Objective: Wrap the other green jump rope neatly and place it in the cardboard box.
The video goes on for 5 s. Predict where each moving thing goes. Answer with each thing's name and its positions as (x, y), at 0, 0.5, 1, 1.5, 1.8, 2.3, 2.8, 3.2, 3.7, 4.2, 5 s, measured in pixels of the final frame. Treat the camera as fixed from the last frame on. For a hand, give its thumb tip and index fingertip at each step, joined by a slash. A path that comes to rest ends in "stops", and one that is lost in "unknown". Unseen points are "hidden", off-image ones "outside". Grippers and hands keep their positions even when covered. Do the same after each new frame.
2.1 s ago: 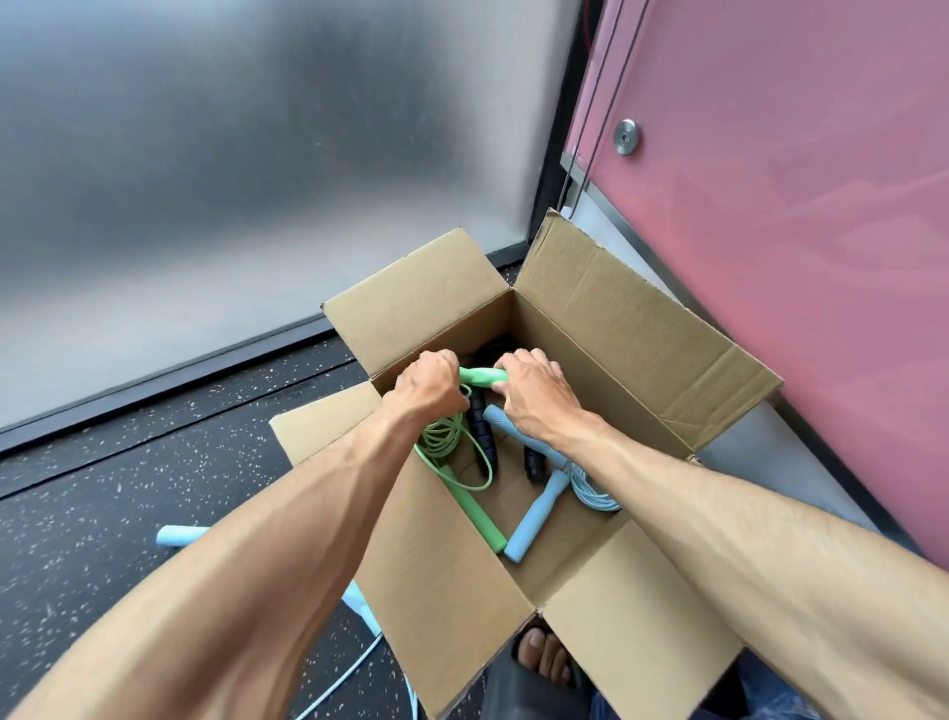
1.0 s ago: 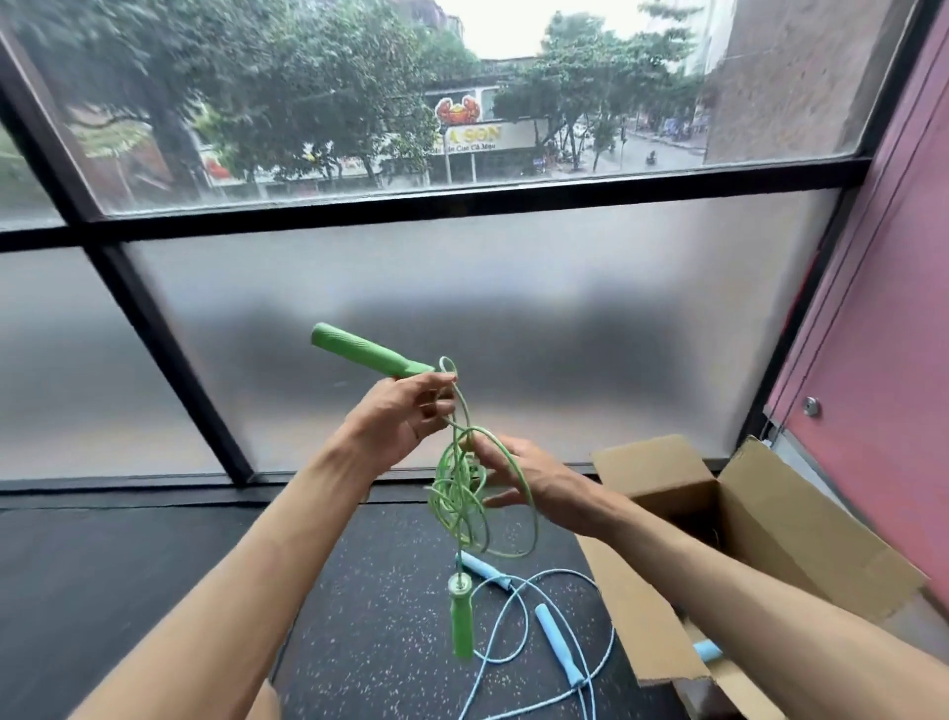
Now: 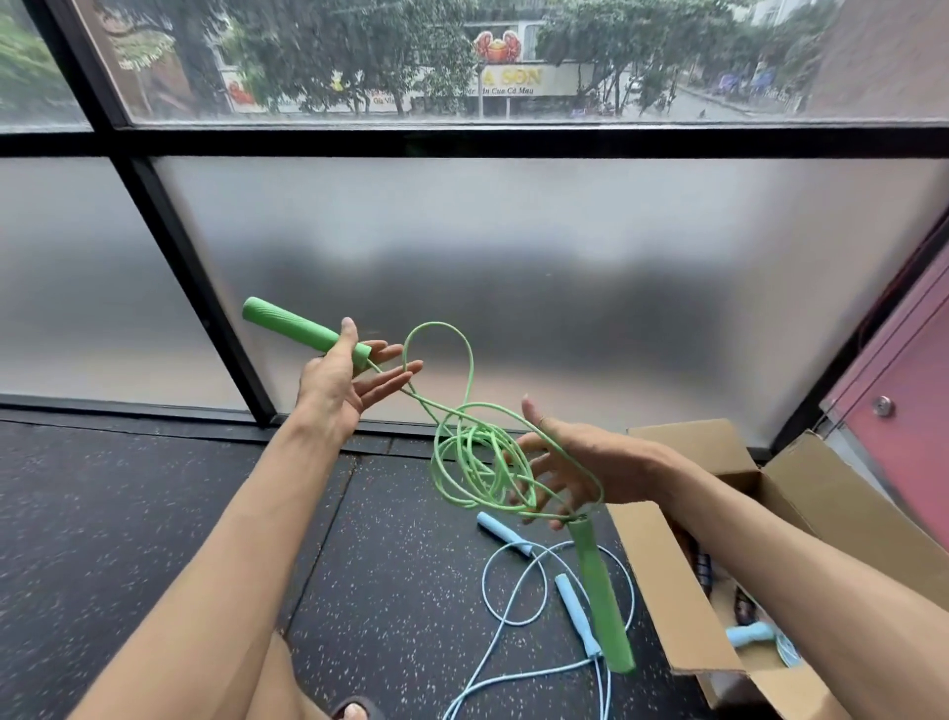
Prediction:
green jump rope: (477, 457) (453, 445) (544, 392) (542, 451) (481, 503) (536, 370) (503, 390) (501, 379) (449, 425) (478, 408) (467, 421)
left hand: (358, 318)/(386, 349) (333, 345)/(346, 365) (411, 397)/(424, 437) (502, 402)/(495, 387) (494, 414)/(508, 395) (430, 386)/(447, 370) (473, 400)/(469, 429) (481, 389)/(493, 404) (405, 332)/(421, 340) (475, 392)/(478, 415) (436, 341)/(453, 347)
right hand: (517, 410)/(500, 478) (546, 447)/(548, 474) (559, 376)/(543, 383) (526, 421)/(525, 426) (525, 419)/(526, 380) (546, 395)/(536, 408) (545, 394)/(538, 384) (534, 396)/(537, 409) (501, 461)/(507, 460) (511, 397)/(510, 409) (507, 455)/(517, 452)

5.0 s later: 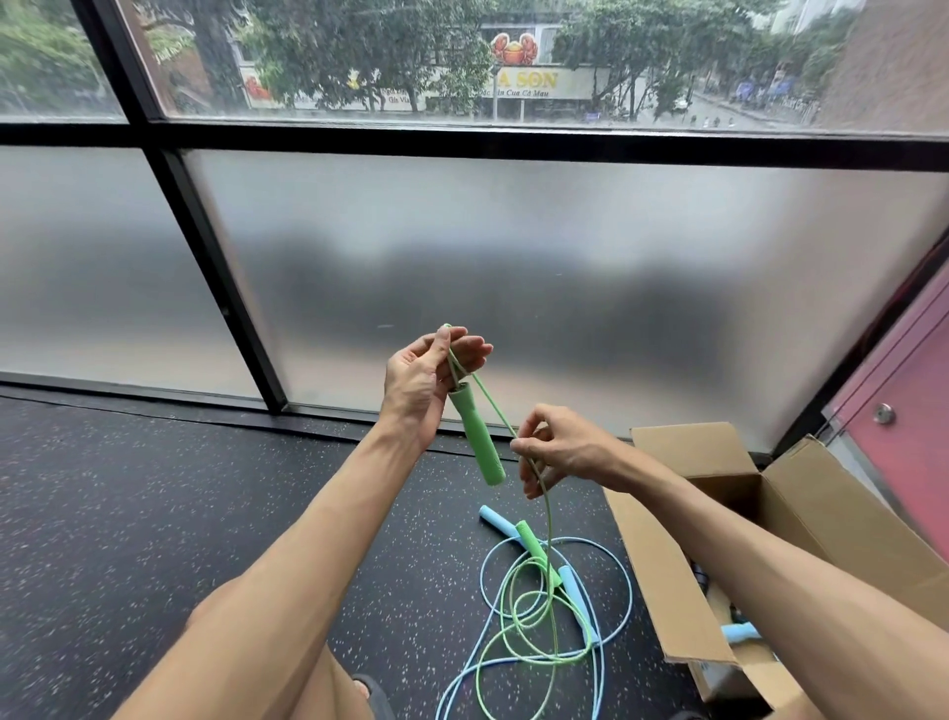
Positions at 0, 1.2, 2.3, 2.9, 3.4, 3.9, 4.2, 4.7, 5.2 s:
green jump rope: (477, 408) (508, 411) (453, 391) (503, 400) (445, 383) (468, 398) (507, 421) (499, 386) (448, 372)
left hand: (451, 331)/(466, 337) (505, 361)/(520, 382) (469, 352)/(472, 372) (496, 351)/(516, 380) (429, 323)/(445, 326) (483, 372)/(483, 389) (514, 382)/(523, 424) (481, 343)/(495, 363) (454, 332)/(457, 345)
right hand: (514, 443)/(524, 441) (534, 377)/(543, 391) (511, 392)/(508, 414) (541, 369)/(555, 382) (515, 458)/(524, 451) (512, 404)/(513, 424) (537, 370)/(537, 387) (535, 392)/(542, 400) (510, 450)/(518, 453)

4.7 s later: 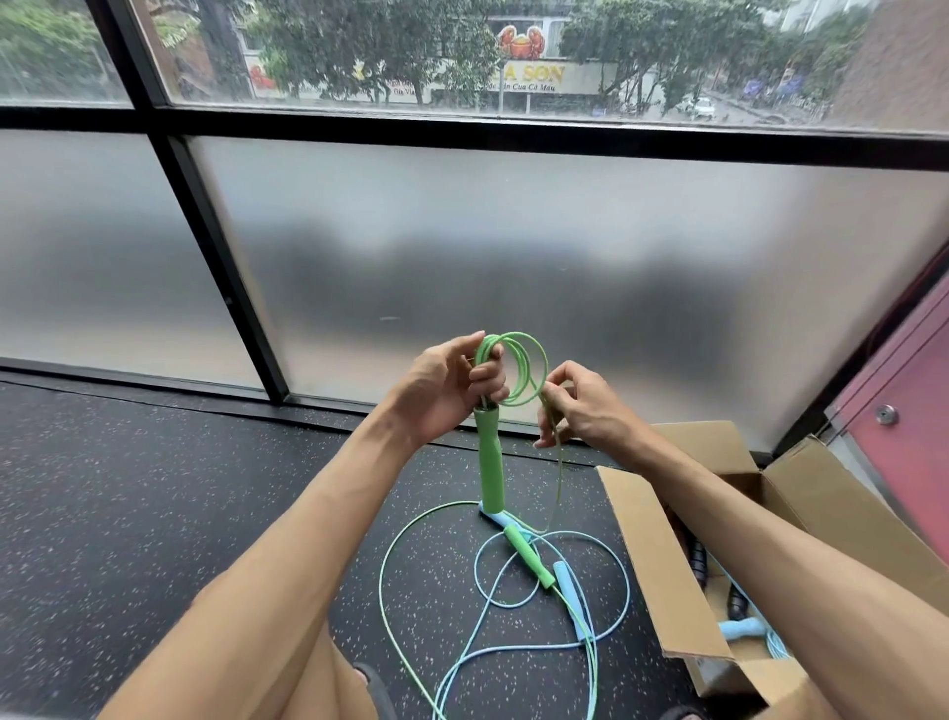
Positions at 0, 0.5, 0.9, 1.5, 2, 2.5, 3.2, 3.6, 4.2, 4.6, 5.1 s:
green jump rope: (504, 379) (453, 364) (499, 395) (509, 375) (430, 337) (489, 403) (473, 346) (458, 347) (503, 439) (514, 385) (440, 349)
left hand: (486, 335)/(501, 355) (460, 324)/(462, 337) (503, 380)/(501, 400) (492, 337)/(502, 358) (427, 313)/(436, 327) (497, 385)/(494, 412) (451, 313)/(475, 320) (462, 329)/(466, 345) (516, 405)/(508, 432) (494, 338)/(509, 362) (433, 316)/(442, 322)
right hand: (539, 386)/(547, 394) (514, 443)/(522, 446) (531, 381)/(528, 399) (542, 378)/(545, 390) (509, 449)/(519, 448) (545, 373)/(539, 394) (525, 413)/(530, 414) (502, 425)/(509, 444) (534, 381)/(542, 413) (541, 382)/(545, 398) (516, 440)/(524, 444)

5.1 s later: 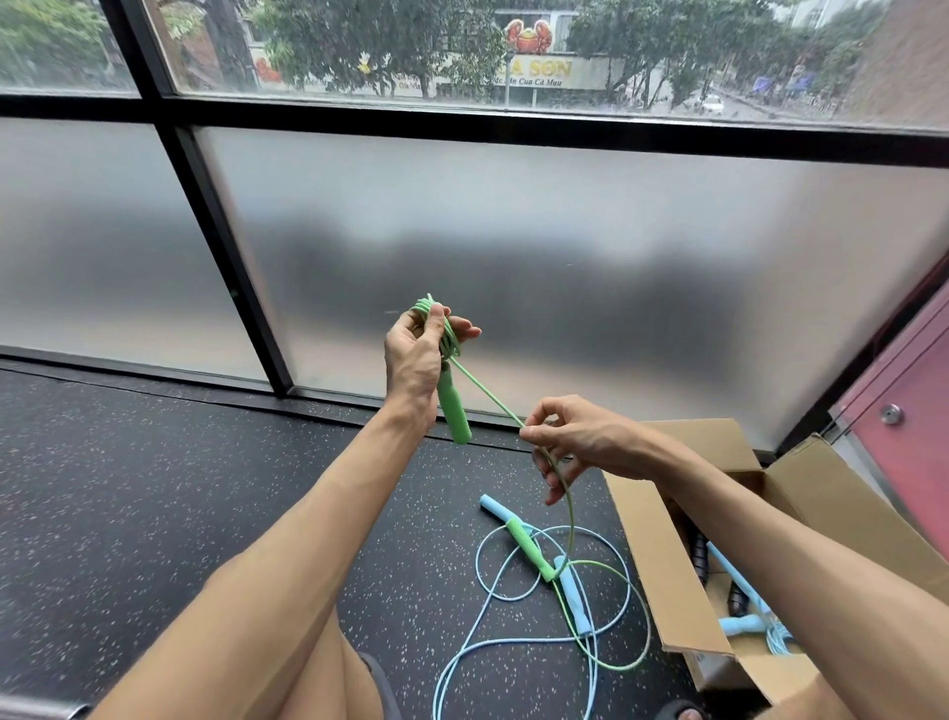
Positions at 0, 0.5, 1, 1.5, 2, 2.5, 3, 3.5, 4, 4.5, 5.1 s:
green jump rope: (445, 341) (485, 385) (520, 405) (481, 339) (491, 355) (524, 420) (508, 356) (461, 339) (524, 429) (531, 383) (472, 341)
left hand: (438, 308)/(448, 315) (490, 385)/(488, 398) (523, 360)/(517, 395) (468, 311)/(481, 318) (506, 361)/(497, 366) (541, 376)/(528, 410) (492, 321)/(510, 331) (467, 317)/(467, 327) (530, 399)/(530, 437) (513, 336)/(529, 368) (476, 316)/(479, 327)
right hand: (520, 433)/(528, 437) (532, 389)/(534, 418) (547, 366)/(550, 387) (526, 424)/(532, 426) (515, 401)/(514, 435) (552, 356)/(557, 384) (540, 398)/(539, 402) (517, 444)/(525, 448) (538, 380)/(542, 416) (559, 366)/(554, 394) (524, 427)/(533, 441)

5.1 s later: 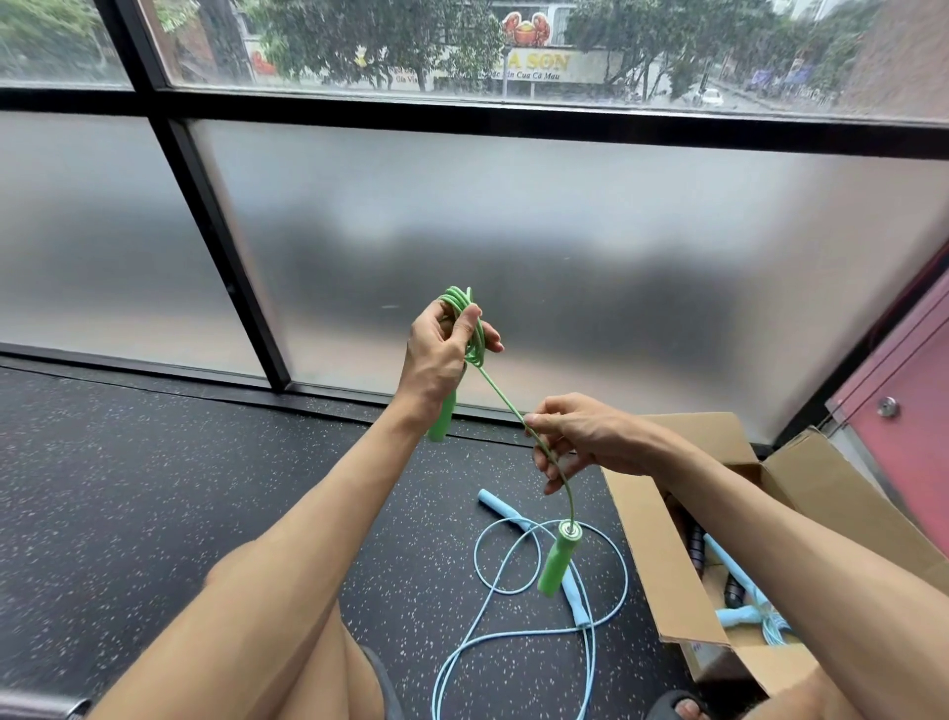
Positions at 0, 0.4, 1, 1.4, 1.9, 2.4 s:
green jump rope: (469, 334) (507, 366) (528, 402) (534, 376) (573, 371) (655, 422)
left hand: (473, 309)/(476, 320) (521, 379)/(503, 388) (525, 347)/(524, 386) (517, 326)/(538, 352) (599, 391)/(583, 400) (674, 463)/(665, 449)
right hand: (521, 420)/(530, 434) (521, 393)/(517, 429) (555, 355)/(558, 385) (557, 350)/(541, 373) (604, 344)/(576, 393) (668, 412)/(662, 444)

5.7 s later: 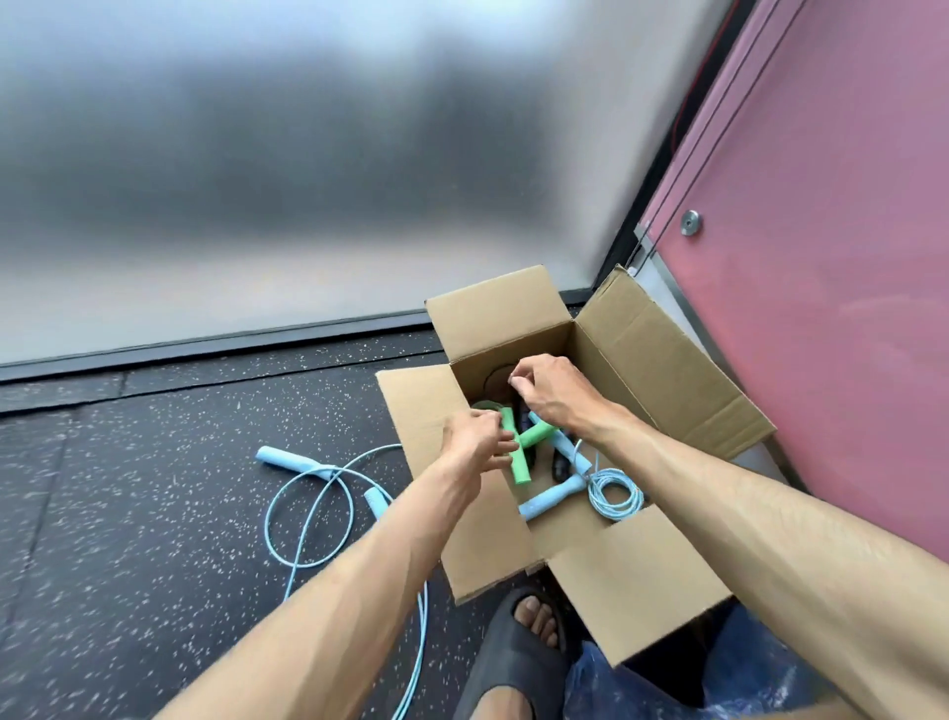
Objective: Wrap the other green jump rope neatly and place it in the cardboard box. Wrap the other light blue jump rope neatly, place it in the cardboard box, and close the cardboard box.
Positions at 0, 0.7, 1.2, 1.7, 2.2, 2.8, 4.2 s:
light blue jump rope: (348, 527) (368, 572) (363, 576) (317, 551) (265, 558) (226, 569) (272, 432)
left hand: (496, 422)/(505, 422) (319, 589)/(330, 576) (323, 575)/(317, 541) (227, 503)/(214, 489) (7, 445)/outside outside outside
right hand: (514, 381)/(511, 388) (381, 551)/(386, 547) (354, 579)/(358, 564) (296, 496)/(306, 493) (39, 410)/(77, 420) outside (429, 402)/(432, 390)

